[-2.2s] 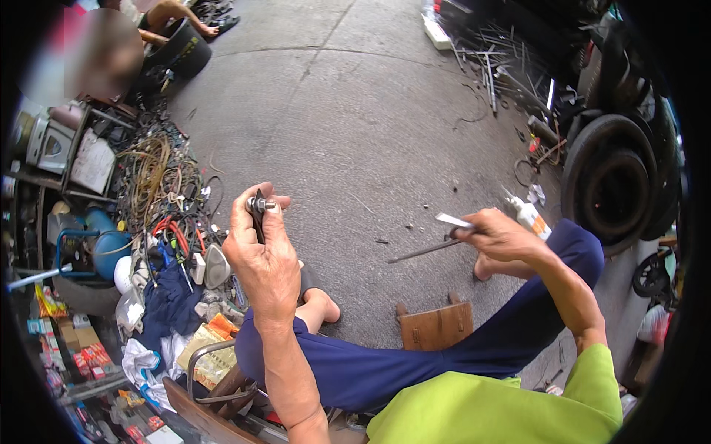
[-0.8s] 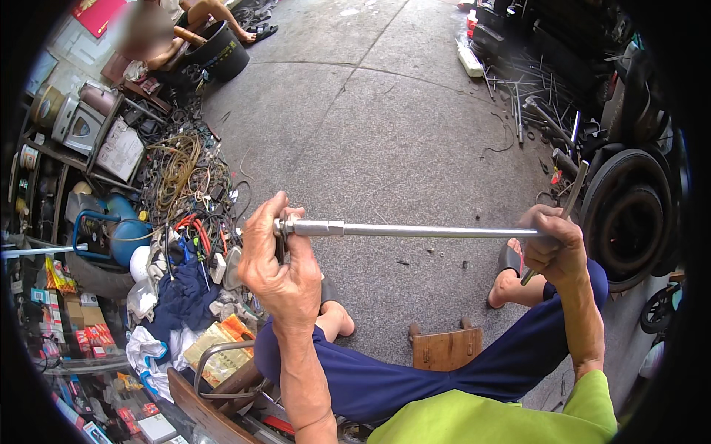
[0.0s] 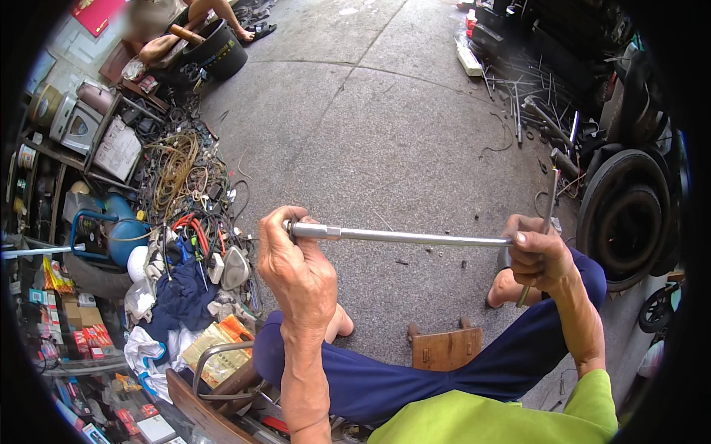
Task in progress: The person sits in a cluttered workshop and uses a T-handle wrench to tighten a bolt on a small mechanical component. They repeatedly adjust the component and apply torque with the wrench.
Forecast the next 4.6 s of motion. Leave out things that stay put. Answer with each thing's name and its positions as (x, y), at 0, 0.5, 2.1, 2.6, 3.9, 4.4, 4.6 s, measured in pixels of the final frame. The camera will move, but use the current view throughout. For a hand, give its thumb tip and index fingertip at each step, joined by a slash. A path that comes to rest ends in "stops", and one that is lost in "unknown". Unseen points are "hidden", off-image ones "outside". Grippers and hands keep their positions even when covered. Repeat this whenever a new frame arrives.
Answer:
steel T-handle socket wrench: (422, 239) (424, 236) (435, 225) (438, 228) (510, 223) (495, 322) (474, 324)
small black component with bolt: (291, 231) (305, 231) (322, 240) (325, 238) (355, 247) (410, 261) (419, 261)
left hand: (306, 224)/(299, 216) (321, 236)/(308, 221) (351, 242)/(332, 230) (342, 236)/(332, 233) (364, 252)/(339, 201) (420, 267)/(403, 177) (427, 276)/(420, 178)
right hand: (524, 237)/(511, 240) (510, 230)/(521, 237) (517, 201)/(532, 214) (523, 196)/(532, 213) (632, 162)/(601, 170) (435, 272)/(430, 245) (430, 280)/(423, 251)

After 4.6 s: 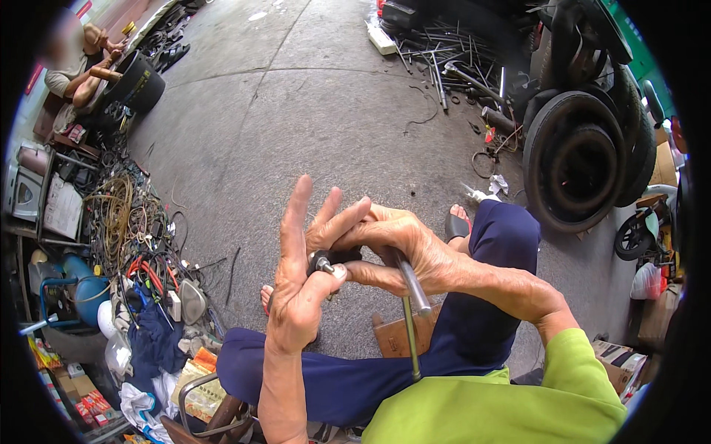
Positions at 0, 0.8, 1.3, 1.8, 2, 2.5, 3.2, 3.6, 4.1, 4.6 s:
steel T-handle socket wrench: (408, 317) (422, 311) (385, 220) (351, 177) (342, 192) (334, 215) (333, 223) (338, 225) (349, 216) (342, 218)
small black component with bolt: (324, 264) (338, 255) (248, 238) (169, 211) (181, 225) (181, 238) (182, 240) (193, 240) (224, 232) (232, 233)
left hand: (339, 278)/(306, 176) (358, 259)/(354, 215) (259, 235)/(250, 217) (178, 208)/(180, 198) (186, 222)/(185, 210) (192, 228)/(187, 214) (193, 229)/(187, 215) (205, 233)/(194, 212) (235, 236)/(231, 224) (237, 243)/(234, 231)
right hand: (346, 281)/(331, 252) (352, 276)/(342, 244) (403, 216)/(399, 214) (476, 118)/(438, 171) (471, 123)/(435, 181) (471, 132)/(437, 192) (456, 150)/(434, 209) (469, 151)/(441, 204) (457, 154)/(438, 199) (435, 167)/(432, 202)

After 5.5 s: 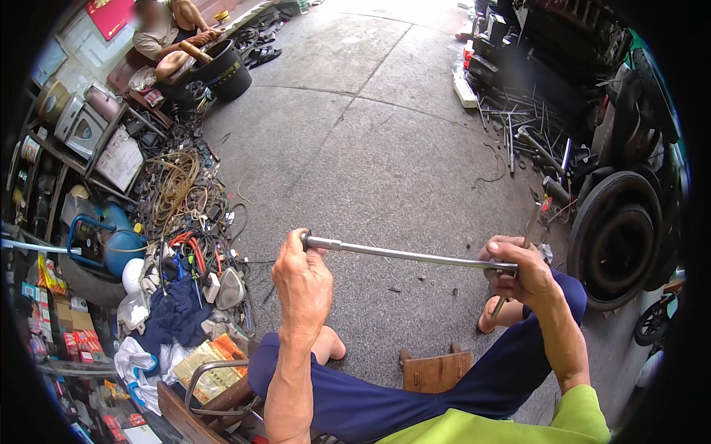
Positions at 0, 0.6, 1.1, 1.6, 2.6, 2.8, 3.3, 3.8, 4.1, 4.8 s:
steel T-handle socket wrench: (416, 258) (435, 256) (442, 248) (468, 246) (437, 261) (438, 267) (432, 266) (407, 266) (408, 267) (408, 272)
small black component with bolt: (304, 241) (311, 250) (319, 247) (329, 255) (304, 250) (298, 245) (286, 236) stops
left hand: (310, 249)/(307, 236) (313, 254)/(320, 249) (330, 252)/(338, 254) (336, 264)/(340, 268) (313, 254)/(316, 251) (309, 250)/(309, 245) (290, 240)/(283, 234) (294, 247)/(288, 238) (293, 248)/(286, 239) (290, 249)/(282, 237)
right hand: (494, 245)/(481, 261) (529, 207)/(495, 258) (527, 209)/(504, 210) (582, 208)/(518, 226) (490, 252)/(478, 266) (494, 304)/(463, 301) (502, 283)/(453, 303) (506, 279)/(458, 299) (510, 277)/(457, 301) (525, 249)/(459, 307)

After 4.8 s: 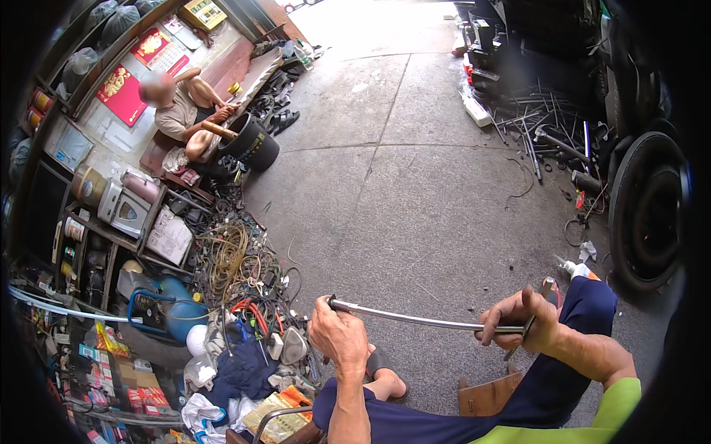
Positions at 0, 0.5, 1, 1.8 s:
steel T-handle socket wrench: (431, 322) (447, 311) (472, 309) (463, 304)
small black component with bolt: (332, 303) (342, 299) (369, 320) (360, 316)
left hand: (336, 311)/(328, 302) (350, 304)/(342, 296) (381, 328)/(377, 307) (370, 311)/(367, 312)
right hand: (535, 281)/(483, 343) (545, 256)/(499, 323) (567, 232)/(532, 299) (584, 232)/(537, 291)

